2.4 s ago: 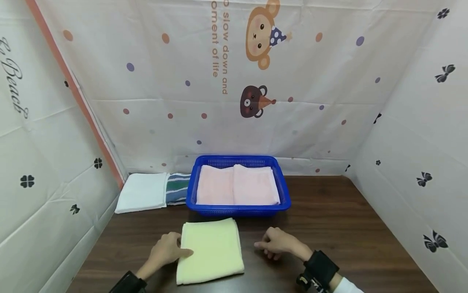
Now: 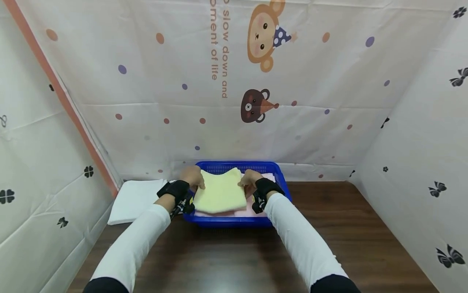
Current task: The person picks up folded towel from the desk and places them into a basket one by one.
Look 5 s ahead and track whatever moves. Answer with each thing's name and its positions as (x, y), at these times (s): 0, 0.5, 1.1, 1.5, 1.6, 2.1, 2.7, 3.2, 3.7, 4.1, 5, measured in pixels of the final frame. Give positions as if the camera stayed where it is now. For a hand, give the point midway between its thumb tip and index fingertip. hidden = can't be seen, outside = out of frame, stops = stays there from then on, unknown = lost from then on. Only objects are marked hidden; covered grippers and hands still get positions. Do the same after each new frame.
blue and green striped towel: (172, 205) (172, 205) (172, 205) (172, 202) (173, 200) (170, 217) (177, 276) (229, 285) (231, 281) (234, 282) (239, 273)
left hand: (202, 187) (186, 182) (154, 206) (167, 203) (169, 202) (163, 222) (166, 269) (218, 277) (217, 270) (219, 273) (226, 260)
right hand: (241, 186) (253, 180) (303, 219) (296, 224) (295, 225) (293, 226) (288, 238) (254, 274) (250, 268) (250, 267) (253, 253)

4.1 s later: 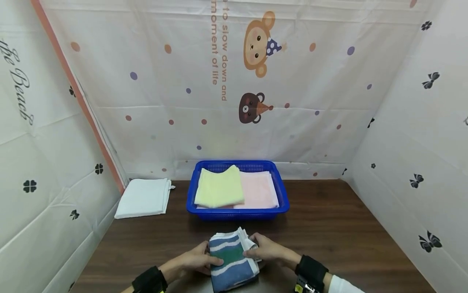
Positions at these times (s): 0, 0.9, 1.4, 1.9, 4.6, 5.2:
blue and green striped towel: (233, 259) (237, 249) (248, 184) (260, 171) (258, 186) (258, 186)
white folded towel: (144, 198) (144, 198) (144, 198) (144, 198) (154, 210) (159, 233)
left hand: (220, 259) (225, 244) (236, 182) (249, 175) (142, 216) (138, 232)
right hand: (248, 253) (250, 238) (258, 183) (266, 169) unknown

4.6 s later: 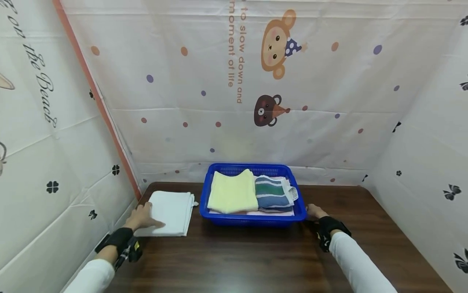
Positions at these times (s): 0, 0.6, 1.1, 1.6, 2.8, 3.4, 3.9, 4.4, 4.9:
white folded towel: (168, 213) (172, 238) (194, 273) (239, 275) (242, 269) (239, 184) (237, 163) (239, 174) hidden
left hand: (156, 218) (152, 234) (175, 261) (211, 274) (218, 263) (211, 177) (212, 156) (217, 171) unknown

